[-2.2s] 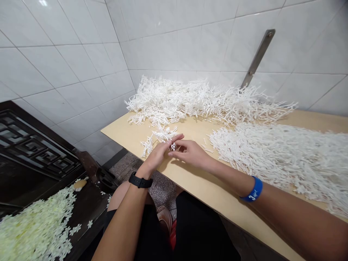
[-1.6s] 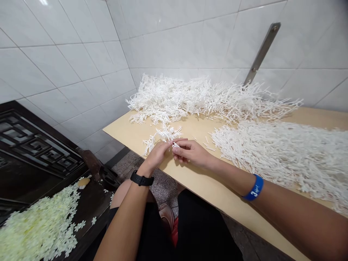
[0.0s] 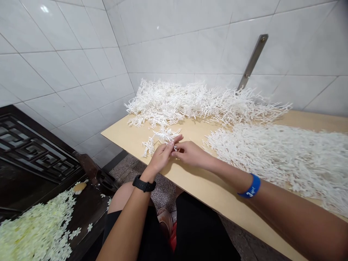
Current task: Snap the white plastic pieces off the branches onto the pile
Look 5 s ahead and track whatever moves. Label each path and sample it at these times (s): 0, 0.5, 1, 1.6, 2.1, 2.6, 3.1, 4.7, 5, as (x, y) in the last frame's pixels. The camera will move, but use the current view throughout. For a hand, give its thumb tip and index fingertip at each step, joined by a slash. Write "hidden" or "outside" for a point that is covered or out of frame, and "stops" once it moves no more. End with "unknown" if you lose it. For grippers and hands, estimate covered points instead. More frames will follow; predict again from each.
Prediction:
small bunch of white plastic branches: (162, 138) (157, 136) (156, 137) (163, 135) (159, 138) (159, 141) (159, 143) (150, 143) (149, 142)
left hand: (175, 141)/(183, 139) (164, 135)/(170, 138) (161, 140)/(165, 146) (150, 137)/(162, 154) (171, 139)/(180, 141) (172, 143)/(180, 142) (179, 150)/(176, 161) (172, 142)/(177, 147) (171, 140)/(176, 148)
right hand: (171, 153)/(172, 157) (204, 149)/(198, 151) (197, 141)/(193, 131) (175, 134)/(174, 138) (169, 149)/(172, 154) (171, 146)/(167, 155) (174, 161)/(174, 155) (166, 155)/(177, 166) (170, 154)/(179, 164)

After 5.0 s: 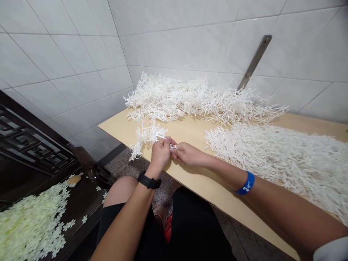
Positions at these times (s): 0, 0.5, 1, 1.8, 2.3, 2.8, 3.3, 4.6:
small bunch of white plastic branches: (149, 136) (150, 135) (153, 137) (145, 139) (152, 143) (149, 143) (156, 143) (146, 143)
left hand: (172, 136)/(176, 144) (173, 134)/(174, 144) (177, 137)/(181, 143) (170, 132)/(175, 139) (181, 138)/(188, 144) (169, 134)/(178, 133) (181, 138)/(190, 136) (165, 134)/(176, 131)
right hand: (169, 149)/(178, 159) (186, 155)/(188, 163) (203, 136)/(204, 138) (181, 155)/(183, 163) (179, 140)/(183, 153) (193, 142)/(204, 147) (174, 149)/(181, 158) (205, 144)/(202, 141)

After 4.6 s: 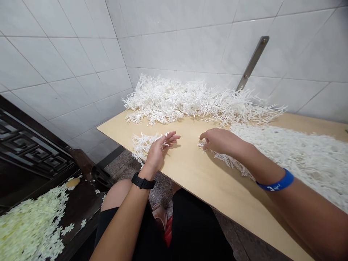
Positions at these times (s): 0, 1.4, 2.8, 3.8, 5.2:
small bunch of white plastic branches: (145, 145) (149, 146) (146, 147) (162, 142) (163, 135)
left hand: (164, 136)/(175, 133) (177, 141)/(179, 149) (170, 138)/(178, 141) (182, 145)/(181, 149) (174, 146)/(171, 141)
right hand: (204, 145)/(201, 142) (208, 144)/(200, 140) (180, 153)/(184, 161) (192, 135)/(192, 139) (185, 142)/(185, 146)

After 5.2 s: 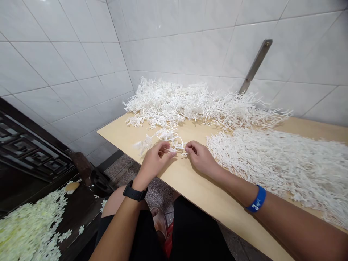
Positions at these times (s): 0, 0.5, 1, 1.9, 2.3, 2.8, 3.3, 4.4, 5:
small bunch of white plastic branches: (163, 141) (163, 141) (174, 144) (181, 146) (145, 135) (165, 141) (170, 145) (166, 142) (166, 141)
left hand: (174, 152)/(171, 146) (171, 153)/(173, 152) (166, 143)/(173, 156) (182, 151)/(185, 159) (152, 133)/(155, 136) (176, 146)/(180, 153) (185, 149)/(191, 147) (168, 140)/(182, 142) (169, 140)/(182, 139)
right hand: (186, 148)/(186, 152) (177, 148)/(178, 163) (179, 151)/(177, 154) (177, 157)/(181, 164) (185, 153)/(187, 162) (179, 147)/(175, 150) (181, 155)/(182, 160) (188, 153)/(191, 160) (182, 157)/(186, 163)

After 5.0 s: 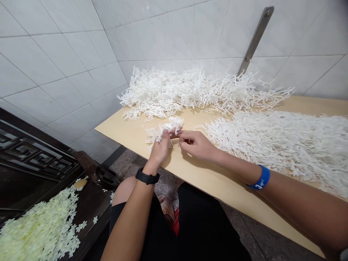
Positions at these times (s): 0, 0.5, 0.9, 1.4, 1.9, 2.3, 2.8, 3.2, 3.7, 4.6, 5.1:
left hand: (167, 128)/(180, 128) (175, 132)/(186, 127) (165, 128)/(177, 121) (171, 130)/(183, 126) (176, 132)/(186, 129) (167, 127)/(180, 133) (173, 132)/(182, 122) (174, 132)/(184, 123) (178, 136)/(186, 127) (170, 131)/(180, 130) (158, 129)/(169, 134)
right hand: (182, 145)/(186, 150) (177, 143)/(179, 149) (191, 136)/(187, 139) (177, 145)/(179, 151) (179, 147)/(183, 152) (183, 146)/(183, 151) (172, 145)/(172, 147) (176, 149)/(178, 153) (176, 146)/(174, 151) (177, 149)/(180, 155) (196, 133)/(188, 129)

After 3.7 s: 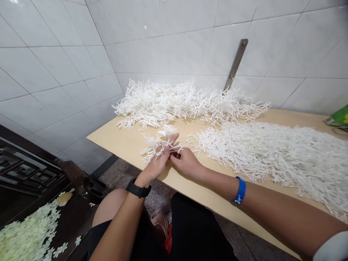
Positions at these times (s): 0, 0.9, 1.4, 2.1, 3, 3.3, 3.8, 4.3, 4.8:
small bunch of white plastic branches: (161, 143) (155, 143) (153, 141) (141, 144) (156, 149) (156, 147) (148, 144) (149, 147) (151, 144)
left hand: (170, 145)/(177, 137) (162, 141)/(172, 140) (151, 138)/(162, 143) (142, 142)/(153, 145) (164, 150)/(167, 157) (166, 148)/(171, 149) (165, 152)/(171, 141) (166, 152)/(178, 158) (167, 150)/(175, 146)
right hand: (169, 155)/(166, 160) (169, 158)/(172, 164) (188, 142)/(180, 138) (163, 145)/(159, 140) (174, 146)/(165, 142) (168, 151)/(164, 154) (164, 149)/(174, 157) (167, 141)/(169, 151) (165, 153)/(161, 158)

